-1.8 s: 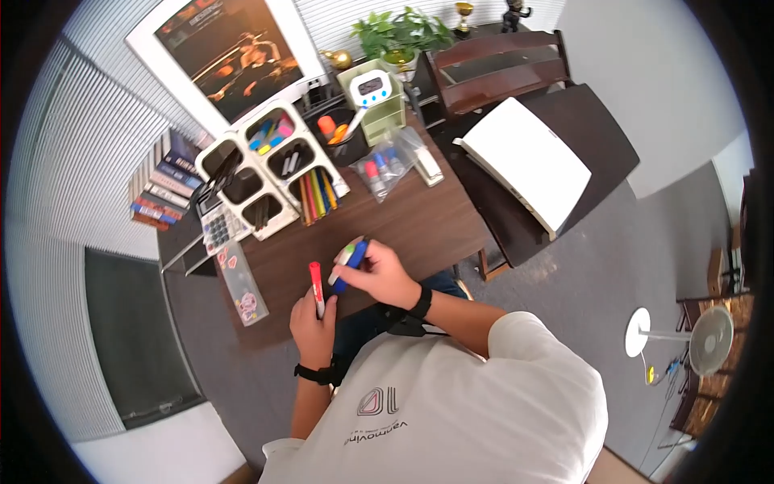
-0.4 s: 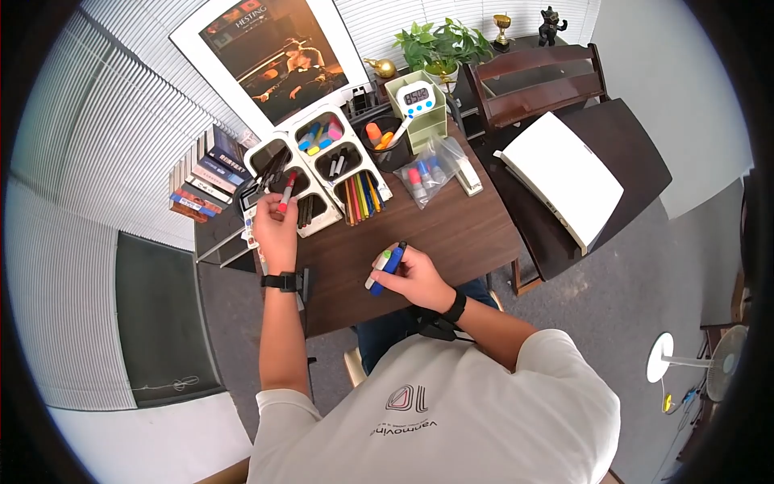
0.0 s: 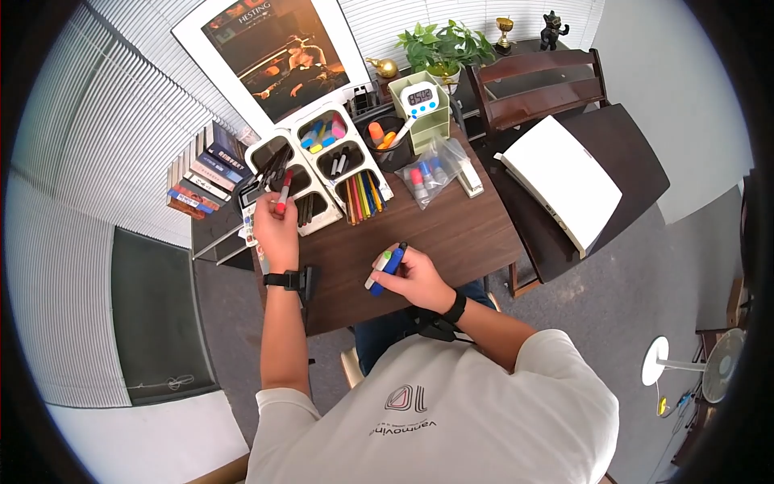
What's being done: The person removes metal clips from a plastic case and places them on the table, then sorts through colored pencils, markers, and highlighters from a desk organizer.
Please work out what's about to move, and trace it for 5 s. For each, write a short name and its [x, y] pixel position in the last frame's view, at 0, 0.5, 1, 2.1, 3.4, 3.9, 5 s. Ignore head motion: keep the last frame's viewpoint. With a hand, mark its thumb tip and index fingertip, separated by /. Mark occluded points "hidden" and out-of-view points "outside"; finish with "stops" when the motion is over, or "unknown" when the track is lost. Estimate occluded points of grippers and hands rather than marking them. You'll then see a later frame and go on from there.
white marker: [379, 269] [379, 268] [285, 231] [291, 182] [291, 182] [291, 182] hidden
blue marker: [388, 270] [390, 271] [384, 272] [374, 280] [295, 187] stops
black marker: hidden hidden [398, 260] [392, 270] [391, 276] [297, 222] hidden
bunch of dark pencils: [269, 171] [269, 171] [269, 171] [269, 171] [269, 171] [269, 171] [278, 155]
left hand: [289, 198]/[277, 196] [372, 300]/[364, 288] [282, 265]/[278, 275] [365, 313]/[356, 303] [376, 308]/[371, 301] [298, 248]/[308, 264] [291, 163]/[271, 159]
right hand: [374, 276]/[377, 267] [378, 276]/[377, 265] [375, 278]/[375, 269] [374, 281]/[367, 274] [380, 269]/[372, 267] [383, 265]/[368, 270] [388, 262]/[371, 269]

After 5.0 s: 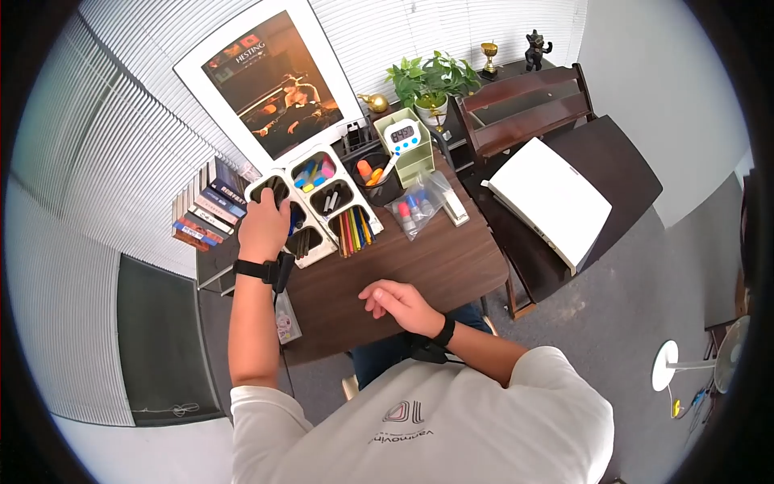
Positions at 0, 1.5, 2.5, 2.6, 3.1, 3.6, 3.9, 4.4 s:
bunch of dark pencils: [275, 194] [413, 273] [430, 256] [428, 252] [414, 258] [391, 287] [373, 296] [363, 291]
left hand: [286, 201]/[269, 197] [384, 308]/[391, 300] [445, 255]/[452, 251] [442, 249]/[450, 247] [434, 256]/[440, 255] [389, 276]/[401, 282] [360, 280]/[377, 283] [347, 271]/[366, 272]
right hand: [377, 291]/[362, 298] [394, 272]/[390, 266] [432, 274]/[431, 251] [430, 274]/[431, 249] [424, 280]/[428, 264] [400, 310]/[405, 287] [396, 314]/[398, 297] [350, 291]/[342, 279]

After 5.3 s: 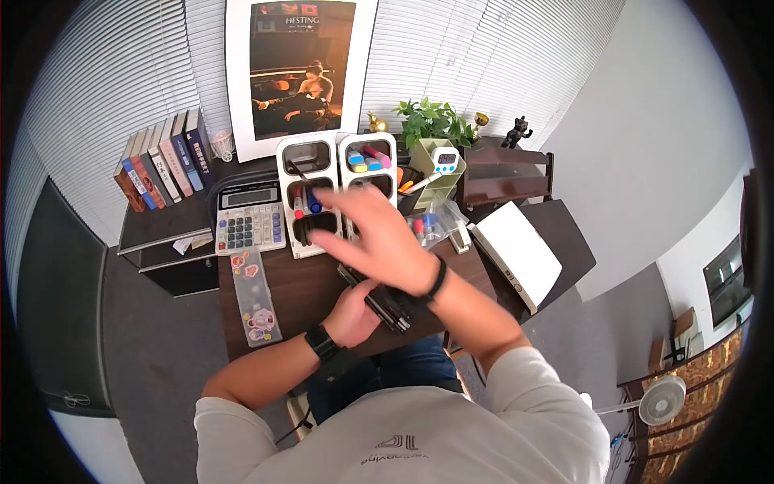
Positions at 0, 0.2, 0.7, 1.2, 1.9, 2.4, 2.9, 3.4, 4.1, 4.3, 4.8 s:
dark pencil: hidden hidden [414, 274] [302, 185] [310, 165] [312, 168] [294, 173] [296, 170] [296, 170] hidden hidden
dark pencil: hidden hidden hidden hidden hidden hidden hidden hidden [340, 170] [304, 166] hidden
right hand: [321, 234]/[324, 202] [400, 302]/[402, 287] [438, 283]/[441, 271] [321, 179]/[321, 168] [320, 179]/[321, 164] [336, 178]/[332, 168] [302, 189]/[302, 172] [411, 331]/[406, 303] [362, 193]/[355, 175] [326, 186]/[320, 168] [374, 271]/[368, 258]

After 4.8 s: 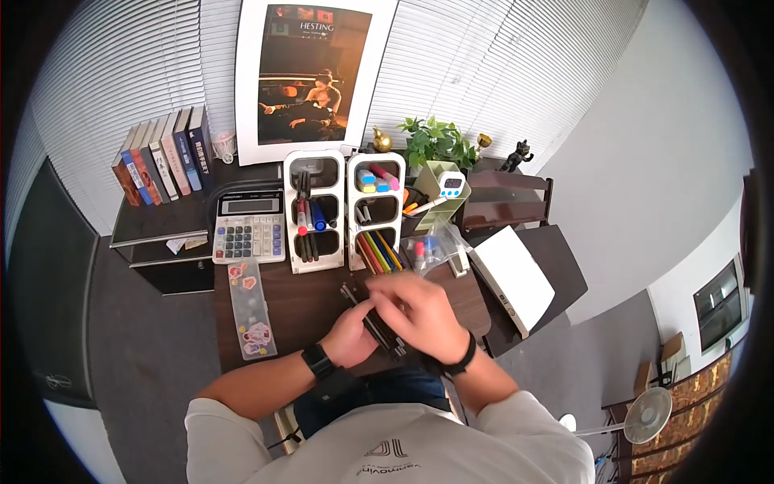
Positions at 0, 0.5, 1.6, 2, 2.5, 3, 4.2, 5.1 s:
dark pencil: hidden hidden hidden hidden [445, 288] [324, 193] hidden hidden
right hand: [379, 296]/[374, 282] [424, 321]/[423, 315] [352, 250]/[352, 221] [403, 344]/[407, 344] [452, 300]/[458, 284] [333, 212]/[332, 189] [408, 247]/[410, 226] [386, 322]/[380, 304]

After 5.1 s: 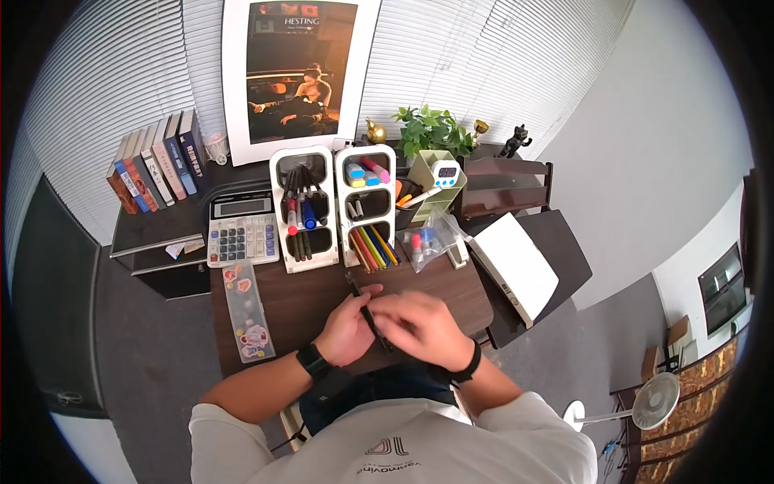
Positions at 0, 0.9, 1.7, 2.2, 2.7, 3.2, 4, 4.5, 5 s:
dark pencil: hidden [365, 329] [395, 322] [293, 193] hidden hidden hidden hidden hidden
bunch of colored pencils: [371, 247] [371, 247] [371, 247] [371, 247] [371, 247] [371, 247] [429, 299] [458, 304] [410, 295]
left hand: [365, 293]/[382, 289] [368, 291]/[380, 313] [362, 285]/[388, 303] [350, 284]/[383, 303] [349, 275]/[382, 288] [360, 240]/[395, 257] [416, 317]/[406, 307] [404, 309]/[410, 289] [407, 318]/[413, 289]
right hand: [380, 321]/[373, 303] [349, 198]/[352, 183] [410, 345]/[408, 329] [305, 203]/[307, 187] [404, 258]/[402, 245] [414, 304]/[414, 287] [429, 305]/[424, 294] [459, 298]/[459, 293] [413, 309]/[419, 299]

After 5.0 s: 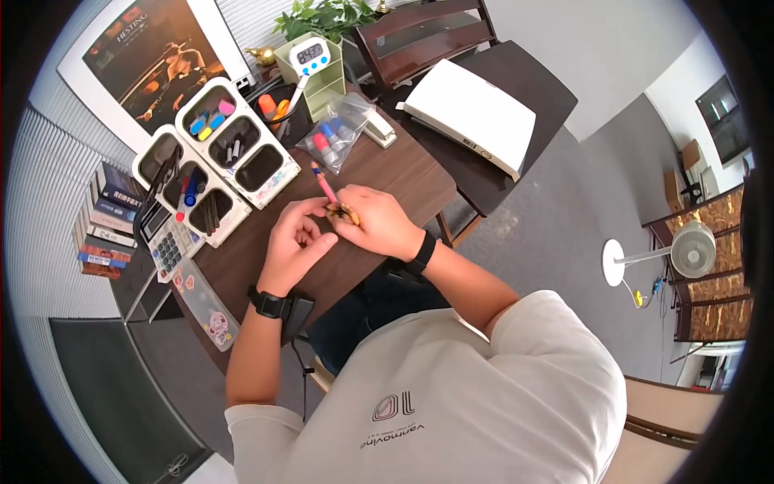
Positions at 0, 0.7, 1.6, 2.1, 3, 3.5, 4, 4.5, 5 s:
bunch of colored pencils: [337, 206] [431, 144] [330, 229] [303, 242] [290, 223] [290, 227] [267, 226] [295, 233] [246, 223]
olive green pencil: hidden hidden hidden hidden [305, 208] [302, 213] [325, 167] [315, 181] [265, 183]
left hand: [332, 237]/[325, 202] [323, 229]/[325, 204] [339, 247]/[321, 198] [316, 235]/[325, 209] [291, 211]/[306, 197] [289, 213]/[306, 190] [269, 213]/[279, 201] [307, 223]/[312, 220] [267, 213]/[272, 207]
right hand: [340, 222]/[342, 208] [408, 146]/[410, 175] [332, 228]/[326, 214] [323, 241]/[314, 220] [325, 222]/[323, 212] [320, 228]/[317, 216] [344, 195]/[336, 191] [332, 205]/[325, 177] [270, 194]/[266, 171]

